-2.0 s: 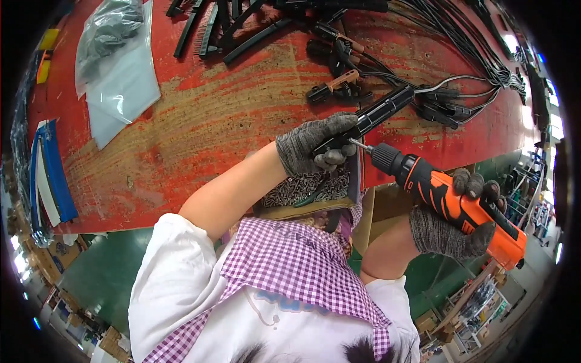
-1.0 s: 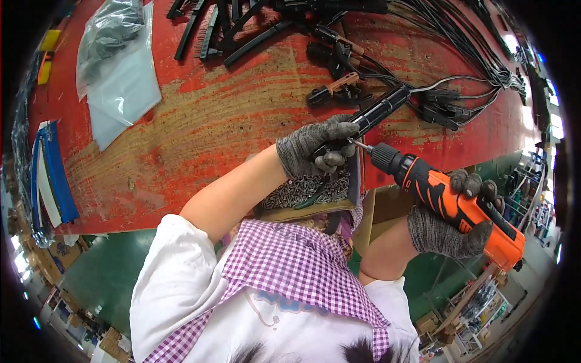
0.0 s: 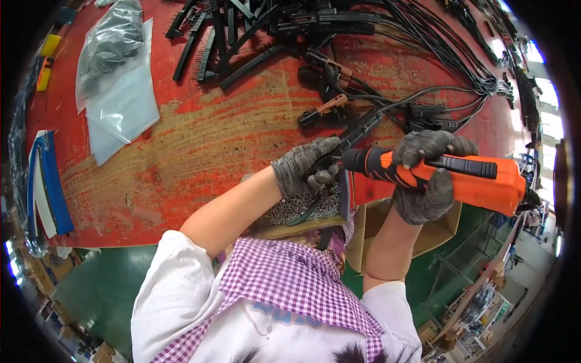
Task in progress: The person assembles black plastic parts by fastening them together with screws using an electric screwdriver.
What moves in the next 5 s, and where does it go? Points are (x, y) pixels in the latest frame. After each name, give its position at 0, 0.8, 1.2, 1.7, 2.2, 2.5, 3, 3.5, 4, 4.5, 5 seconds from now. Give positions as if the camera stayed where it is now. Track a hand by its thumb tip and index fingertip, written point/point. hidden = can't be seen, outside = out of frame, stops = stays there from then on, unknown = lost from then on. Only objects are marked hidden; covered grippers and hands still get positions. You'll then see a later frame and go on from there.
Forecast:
orange electric screwdriver: (436, 174) (459, 250) (441, 249) (408, 220) (414, 219) (410, 215) (405, 213) (406, 209) (410, 210) (406, 210) (399, 207)
black electrode holder with cable: (347, 142) (369, 97) (344, 21) (344, 21) (344, 21) (344, 21) (344, 21) (344, 21) (344, 21) (344, 21) hidden
black electrode holder with cable: (326, 111) (326, 111) (326, 111) (355, 156) (365, 190) (351, 186) (331, 177) (355, 154) (372, 160) (370, 160) (361, 152)
left hand: (334, 140)/(337, 158) (369, 116)/(362, 84) (342, 83)/(331, 58) (383, 187)/(377, 178) (406, 110)/(401, 98) (414, 114)/(405, 96) (419, 123)/(404, 109) (397, 143)/(389, 146) (399, 134)/(391, 145) (398, 128)/(395, 145) (383, 139)/(378, 160)
right hand: (438, 179)/(451, 140) (472, 259)/(483, 240) (447, 249)/(455, 234) (402, 228)/(405, 203) (410, 229)/(406, 203) (407, 230)/(400, 201) (406, 220)/(400, 193) (416, 209)/(405, 185) (422, 208)/(413, 187) (419, 206)/(410, 185) (423, 197)/(411, 177)

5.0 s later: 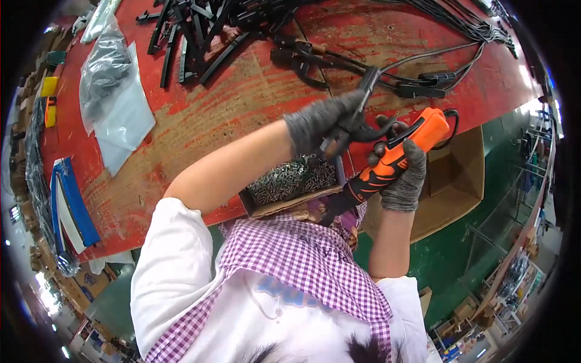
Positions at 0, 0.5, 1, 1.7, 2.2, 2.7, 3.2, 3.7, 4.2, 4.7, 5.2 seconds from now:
orange electric screwdriver: (392, 162) (416, 200) (387, 189) (375, 181) (369, 179) (369, 182) (336, 173) (334, 175) (347, 183) (431, 166) (426, 151)
black electrode holder with cable: (350, 116) (318, 62) (333, 107) (330, 110) (330, 109) (330, 109) (329, 109) (328, 109) (328, 109) (332, 109) (333, 107)
left hand: (357, 93)/(358, 115) (301, 56)/(335, 70) (327, 107)/(332, 114) (321, 97)/(328, 117) (321, 96)/(327, 117) (325, 99)/(326, 117) (324, 97)/(326, 116) (323, 97)/(332, 117) (326, 96)/(328, 116) (321, 99)/(327, 119) (323, 102)/(329, 118)
right hand: (415, 144)/(399, 126) (440, 220)/(455, 176) (405, 197)/(415, 159) (395, 194)/(406, 150) (377, 186)/(391, 148) (373, 192)/(394, 152) (340, 179)/(352, 138) (336, 182)/(353, 141) (368, 195)/(379, 150) (490, 210)/(496, 161) (470, 173)/(480, 134)

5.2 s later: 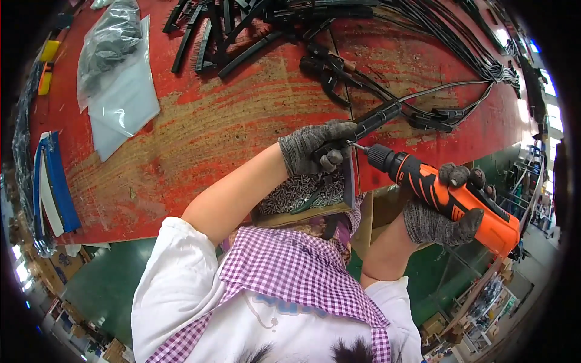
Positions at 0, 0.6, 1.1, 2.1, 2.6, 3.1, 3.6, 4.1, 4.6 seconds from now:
orange electric screwdriver: (445, 194) (443, 189) (450, 169) (466, 242) (449, 228) (443, 234) (413, 202) (404, 198) (421, 203)
black electrode holder with cable: (359, 130) (356, 129) (356, 131) (367, 104) outside outside outside hidden hidden
black electrode holder with cable: (327, 73) (327, 73) (327, 73) (327, 73) (327, 73) (351, 18) (383, 181) (376, 178) (390, 181)
left hand: (349, 123)/(351, 139) (347, 121)/(354, 141) (349, 124)/(348, 143) (367, 112)/(361, 94) (344, 32)/(342, 22) (354, 27)/(337, 16) (388, 154)/(379, 155) (429, 89)/(422, 78) (427, 99)/(421, 101)
right hand: (478, 220)/(491, 189) (476, 216)/(488, 180) (466, 174)/(484, 130) (464, 262)/(486, 232) (452, 232)/(463, 210) (440, 233)/(447, 212) (413, 198)/(410, 181) (401, 200)/(396, 181) (419, 209)/(414, 183)

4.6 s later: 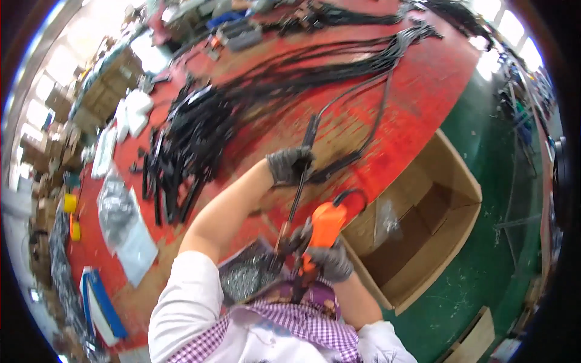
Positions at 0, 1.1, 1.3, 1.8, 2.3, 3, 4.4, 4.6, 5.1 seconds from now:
orange electric screwdriver: (318, 245) (266, 270) (259, 270) (252, 269) (236, 274) (247, 275) (258, 222) (255, 224) (252, 221)
black electrode holder with cable: (283, 243) (237, 222) (240, 224) (240, 226) (239, 225) (244, 224) (251, 222) (252, 223) (251, 218)
left hand: (313, 152)/(310, 158) (240, 212)/(254, 214) (248, 217)/(254, 223) (245, 213)/(253, 222) (243, 212)/(254, 217) (248, 213)/(257, 222) (254, 221)/(259, 224) (254, 222)/(258, 225) (252, 217)/(259, 225)
right hand: (310, 252)/(306, 234) (270, 275)/(271, 245) (261, 277)/(263, 245) (251, 271)/(259, 246) (233, 279)/(238, 255) (252, 282)/(250, 251) (259, 221)/(262, 184) (256, 225)/(259, 189) (250, 223)/(259, 188)

